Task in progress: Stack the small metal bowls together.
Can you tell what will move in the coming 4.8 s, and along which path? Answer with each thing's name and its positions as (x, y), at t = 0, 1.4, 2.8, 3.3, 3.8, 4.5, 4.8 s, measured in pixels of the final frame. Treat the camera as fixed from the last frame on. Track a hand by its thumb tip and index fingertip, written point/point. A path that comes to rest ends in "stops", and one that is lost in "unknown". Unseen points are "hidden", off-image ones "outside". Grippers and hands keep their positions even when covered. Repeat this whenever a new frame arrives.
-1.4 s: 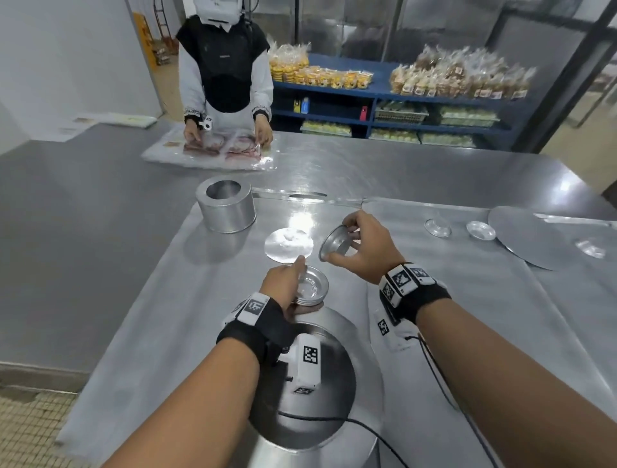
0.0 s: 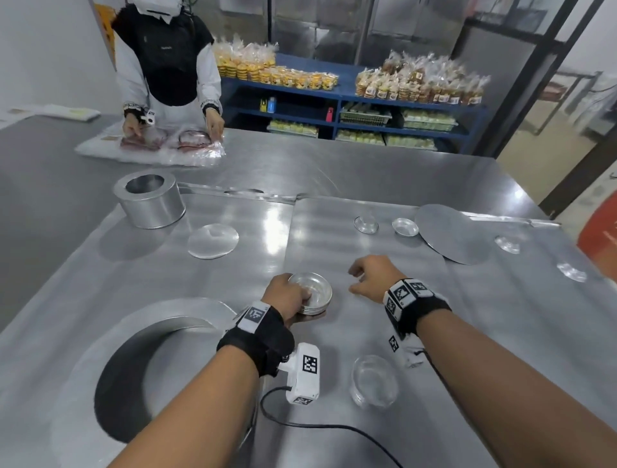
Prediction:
stack of small metal bowls: (311, 293) (332, 284) (380, 302) (395, 285) (394, 276) (408, 286) (426, 297)
small metal bowl: (311, 289) (332, 281) hidden hidden hidden hidden hidden
small metal bowl: (366, 225) (361, 224) (383, 291) (395, 281) (394, 273) (408, 283) (426, 295)
small metal bowl: (405, 227) (405, 227) (405, 227) (405, 227) (404, 226) (422, 238) (440, 261)
left hand: (308, 299)/(311, 284) (332, 285)/(331, 276) (375, 300)/(379, 289) (393, 278)/(385, 278) (392, 272)/(388, 270) (404, 286)/(404, 280) (418, 268)/(427, 284)
right hand: (350, 287)/(351, 273) (355, 233)/(365, 210) (397, 311)/(390, 279) (417, 261)/(411, 248) (397, 232)/(409, 222) (418, 247)/(427, 242) (439, 272)/(436, 252)

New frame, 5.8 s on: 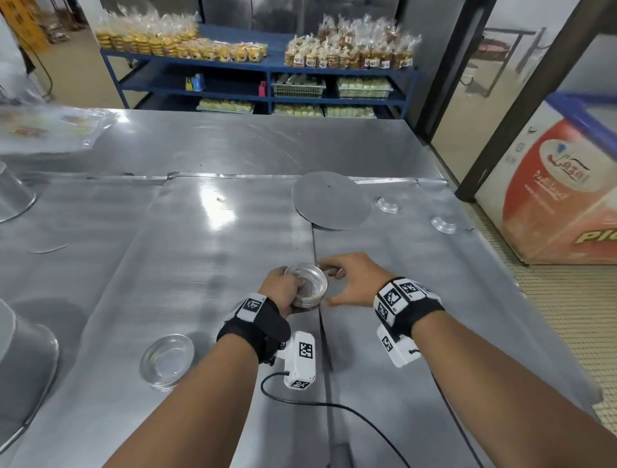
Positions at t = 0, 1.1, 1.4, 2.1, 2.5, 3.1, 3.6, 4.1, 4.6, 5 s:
stack of small metal bowls: (307, 287) (364, 256) (366, 258) (369, 277) (366, 294) (372, 286) (388, 271) (390, 264) (390, 273) (374, 290)
small metal bowl: (307, 282) (365, 252) (367, 254) (371, 273) hidden hidden hidden hidden hidden hidden
small metal bowl: (387, 205) (384, 203) (388, 202) (392, 232) (376, 272) (369, 282) (385, 270) (387, 263) (388, 271) (372, 286)
small metal bowl: (443, 225) (443, 225) (443, 225) (443, 225) (443, 225) (443, 225) (443, 225) (439, 222) (433, 225) (409, 246)
left hand: (302, 286)/(306, 273) (362, 255)/(364, 249) (364, 257)/(365, 251) (369, 252)/(370, 264) (370, 265)/(372, 274) (372, 287)/(369, 277) (382, 274)/(386, 264) (384, 266)/(388, 258) (385, 276)/(390, 265) (381, 276)/(380, 277)
right hand: (323, 305)/(316, 269) (388, 206)/(392, 200) (389, 211)/(397, 194) (387, 242)/(401, 220) (378, 289)/(391, 261) (397, 296)/(388, 272) (440, 242)/(440, 229) (434, 227)/(447, 217) (427, 235)/(441, 215) (396, 255)/(418, 232)

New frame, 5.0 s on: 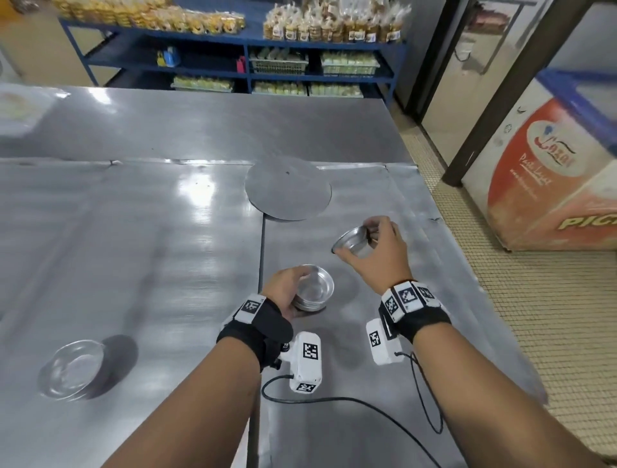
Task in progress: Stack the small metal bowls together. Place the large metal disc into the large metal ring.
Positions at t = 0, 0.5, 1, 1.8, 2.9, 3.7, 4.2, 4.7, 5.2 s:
stack of small metal bowls: (312, 289) (250, 323) (161, 338) (79, 371) (134, 319) (170, 243) (197, 185) (221, 144) (221, 147)
small metal bowl: (352, 241) (238, 311) (132, 347) hidden hidden hidden hidden hidden hidden
shorter stack of small metal bowls: (74, 370) (74, 370) (74, 370) (11, 392) (72, 347) (128, 246) (159, 183) (186, 144) (198, 148)
left hand: (320, 274)/(320, 274) (253, 294)/(263, 299) (147, 348)/(166, 326) outside (51, 372)/(53, 352) (105, 255)/(106, 245) (147, 188)/(144, 184) (180, 150)/(177, 145) (194, 143)/(186, 148)
right hand: (336, 251)/(363, 225) (245, 327)/(270, 293) (153, 375)/(167, 327) (84, 371)/(97, 359) (142, 324)/(146, 313) (173, 250)/(179, 246) (197, 193)/(205, 188) (221, 150)/(230, 148) (211, 141)/(234, 149)

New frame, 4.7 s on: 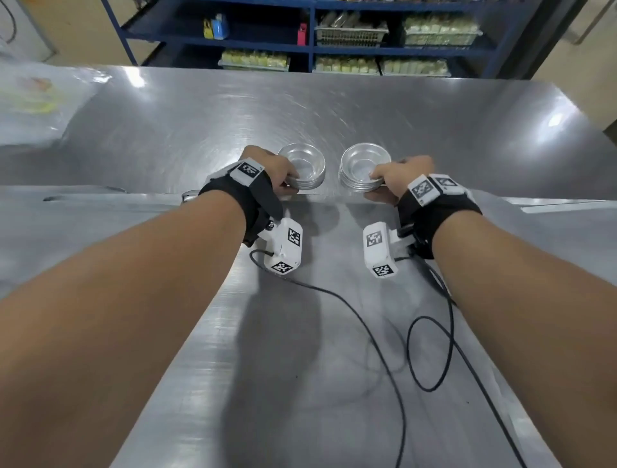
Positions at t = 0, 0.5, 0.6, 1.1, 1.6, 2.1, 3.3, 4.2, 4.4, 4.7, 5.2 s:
shorter stack of small metal bowls: (302, 166) (314, 170) stops
left hand: (297, 180)/(292, 172) (314, 164)/(298, 171) (317, 164)/(299, 173) (273, 182)/(260, 195) outside unknown
right hand: (367, 180)/(379, 175) (349, 162)/(379, 174) (347, 169)/(377, 172) (354, 174)/(372, 183) outside/(74, 346) unknown

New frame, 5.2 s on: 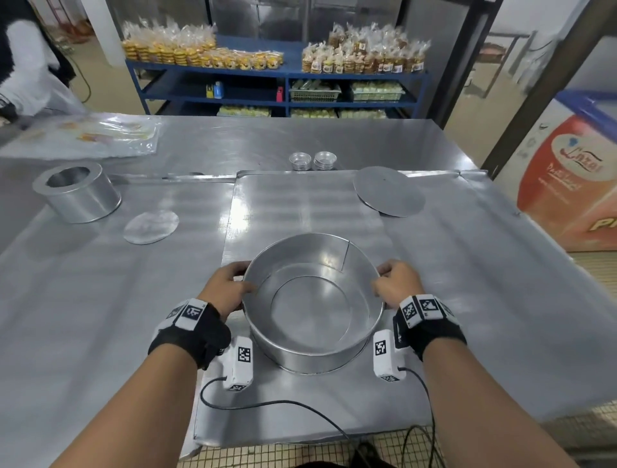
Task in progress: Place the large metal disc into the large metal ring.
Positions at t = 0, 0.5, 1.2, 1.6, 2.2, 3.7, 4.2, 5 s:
large metal ring: (311, 302) (306, 318) (306, 318) (306, 318) (306, 318) (306, 318) (310, 302) (309, 243)
large metal disc: (389, 191) (389, 191) (382, 199) (380, 200) (392, 172) (310, 291) (310, 309) (312, 250)
left hand: (253, 290)/(259, 267) (327, 197)/(315, 203) (373, 187)/(362, 186) (373, 194)/(353, 185) (378, 172)/(352, 152) (261, 261)/(258, 261) (250, 289)/(245, 291) (246, 259)/(252, 263)
right hand: (380, 287)/(374, 279) (389, 242)/(395, 244) (411, 202)/(423, 204) (405, 199)/(424, 197) (417, 182)/(442, 176) (352, 256)/(356, 250) (365, 279)/(366, 261) (362, 262)/(363, 265)

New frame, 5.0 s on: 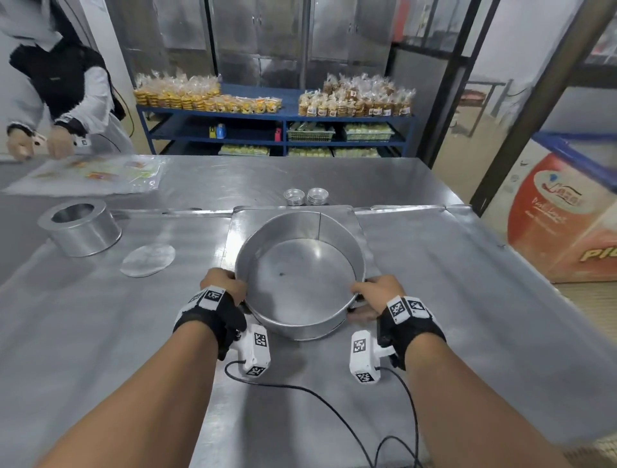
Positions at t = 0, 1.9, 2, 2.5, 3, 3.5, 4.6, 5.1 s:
large metal ring: (301, 275) (355, 184) (354, 187) (360, 185) stops
large metal disc: (301, 282) (360, 182) (360, 185) (358, 188) (358, 188) hidden hidden hidden
small metal ring: (80, 227) (80, 227) (80, 227) (80, 227) (80, 227) (71, 222) (91, 212) (166, 237)
right hand: (349, 294)/(350, 296) (377, 186)/(380, 190) (377, 186)/(381, 188) (357, 179)/(366, 181) (262, 188)/(275, 187) (121, 215)/(138, 212) (102, 185)/(110, 208) (188, 215)/(196, 229)

